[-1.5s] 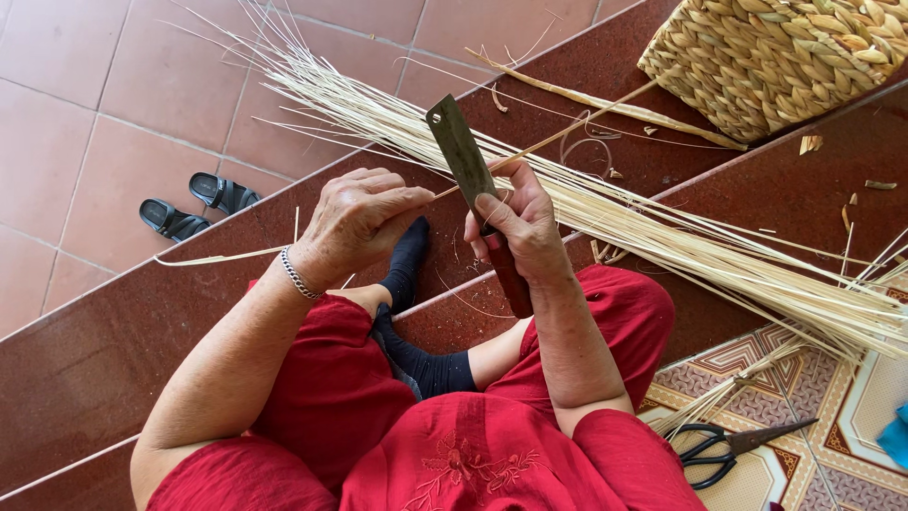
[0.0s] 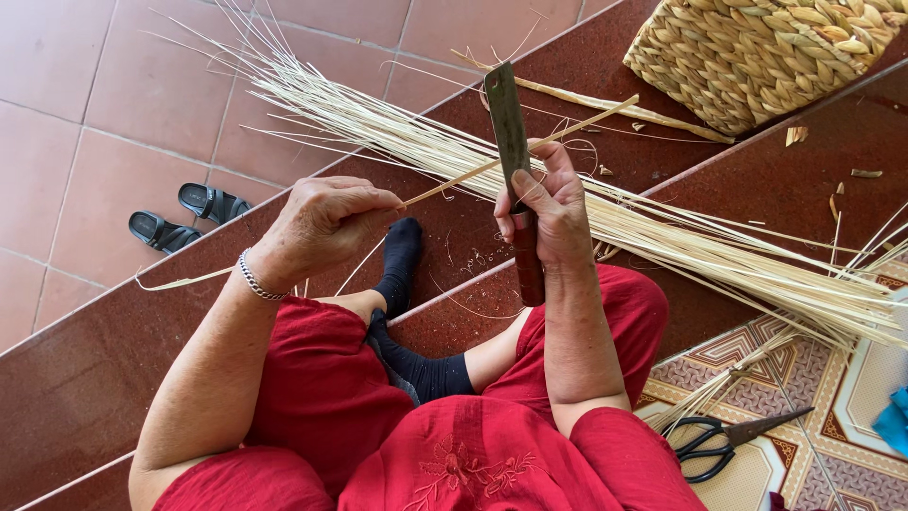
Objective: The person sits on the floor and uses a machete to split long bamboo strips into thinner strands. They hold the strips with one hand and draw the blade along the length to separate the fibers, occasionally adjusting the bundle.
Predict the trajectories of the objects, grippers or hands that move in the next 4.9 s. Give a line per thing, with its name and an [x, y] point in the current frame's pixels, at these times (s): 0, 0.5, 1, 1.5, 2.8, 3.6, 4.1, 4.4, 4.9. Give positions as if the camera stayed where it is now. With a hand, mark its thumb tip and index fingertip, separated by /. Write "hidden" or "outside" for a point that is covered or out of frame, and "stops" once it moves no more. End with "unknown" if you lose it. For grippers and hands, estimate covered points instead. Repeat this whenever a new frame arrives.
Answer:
machete with wooden handle: [519, 185] [577, 173] [521, 197] [487, 200] [465, 211] [477, 202] [471, 200] [468, 202] [474, 195]
long thin bamboo strip: [404, 204] [386, 207] [310, 161] [316, 81] [514, 162] [454, 178] [464, 174] [476, 169] [492, 167]
left hand: [398, 220]/[401, 206] [363, 220]/[375, 207] [361, 162]/[375, 163] [362, 136]/[357, 125] [424, 192]/[423, 187] [414, 200]/[417, 190] [403, 204]/[406, 198] [403, 203]/[406, 200] [408, 212]/[416, 215]
right hand: [517, 173]/[520, 149] [590, 153]/[587, 138] [525, 185]/[520, 132] [480, 178]/[475, 165] [465, 198]/[463, 181] [480, 184]/[482, 170] [470, 186]/[475, 170] [465, 190]/[470, 172] [473, 190]/[480, 176]

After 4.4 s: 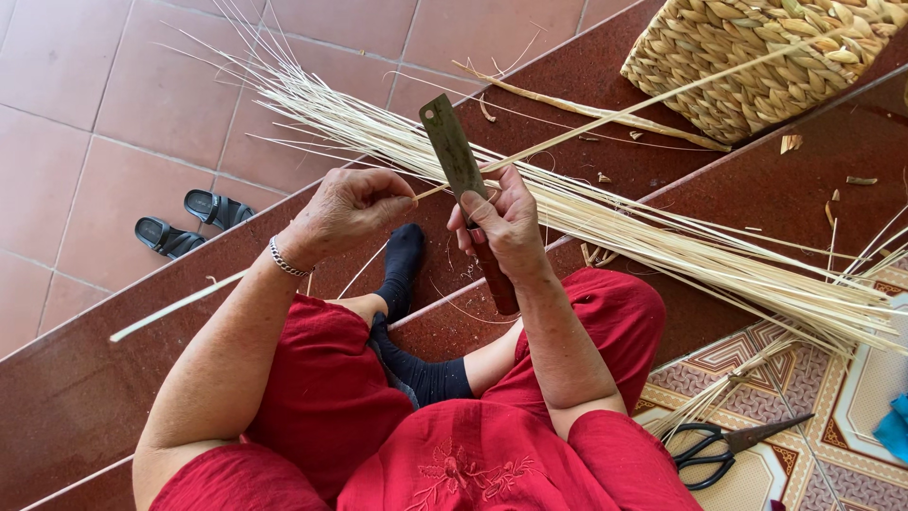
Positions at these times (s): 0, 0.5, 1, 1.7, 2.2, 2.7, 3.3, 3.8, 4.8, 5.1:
machete with wooden handle: [471, 204] [477, 197] [540, 174] [485, 195] [517, 183] [488, 192] [527, 181] [554, 178] [576, 171] [681, 172]
long thin bamboo strip: [480, 172] [495, 170] [473, 164] [455, 186] [476, 184] [495, 176] [504, 177] [475, 171] [479, 170] [431, 165]
left hand: [408, 205]/[411, 201] [413, 213]/[421, 216] [398, 207]/[404, 210] [412, 211]/[422, 217] [409, 218]/[417, 223] [424, 207]/[430, 204] [402, 216]/[408, 221] [379, 207]/[386, 212] [385, 208]/[390, 207] [362, 199]/[367, 199]
right hand: [469, 192]/[473, 175] [477, 192]/[483, 180] [531, 168]/[528, 147] [484, 188]/[491, 152] [517, 177]/[514, 158] [488, 189]/[488, 176] [525, 177]/[523, 164] [558, 174]/[554, 154] [578, 158]/[606, 117] [696, 158]/[741, 131]

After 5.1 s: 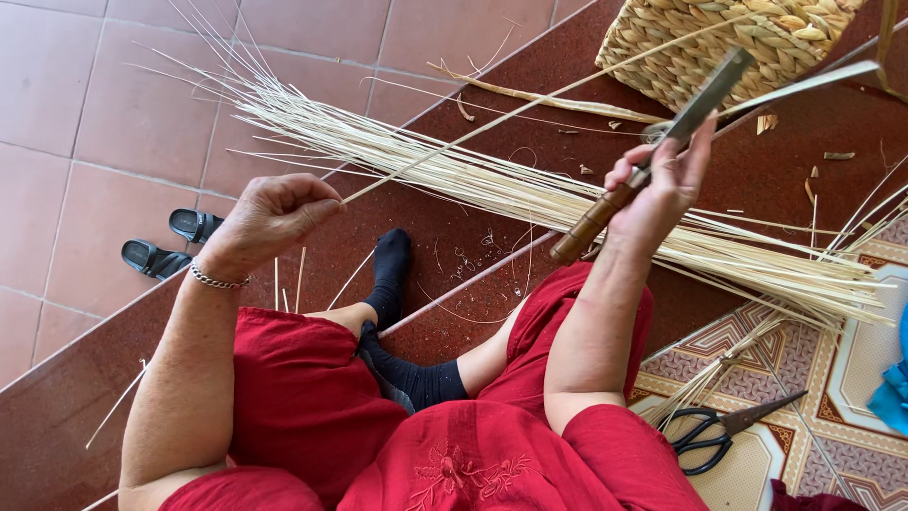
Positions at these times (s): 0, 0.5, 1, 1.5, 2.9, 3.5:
machete with wooden handle: [654, 156] [512, 182] [460, 203] [514, 181] [601, 164] [532, 176]
long thin bamboo strip: [404, 169] [421, 175] [464, 162] [494, 157] [484, 114] [505, 153]
left hand: [338, 209]/[344, 208] [354, 211]/[358, 205] [392, 208]/[393, 197] [361, 210]/[362, 201] [299, 176]/[296, 168] [353, 175]/[366, 174]
right hand: [667, 140]/[710, 110] [511, 162]/[511, 126] [457, 190]/[456, 167] [516, 165]/[518, 149] [610, 150]/[615, 114] [535, 162]/[522, 138]

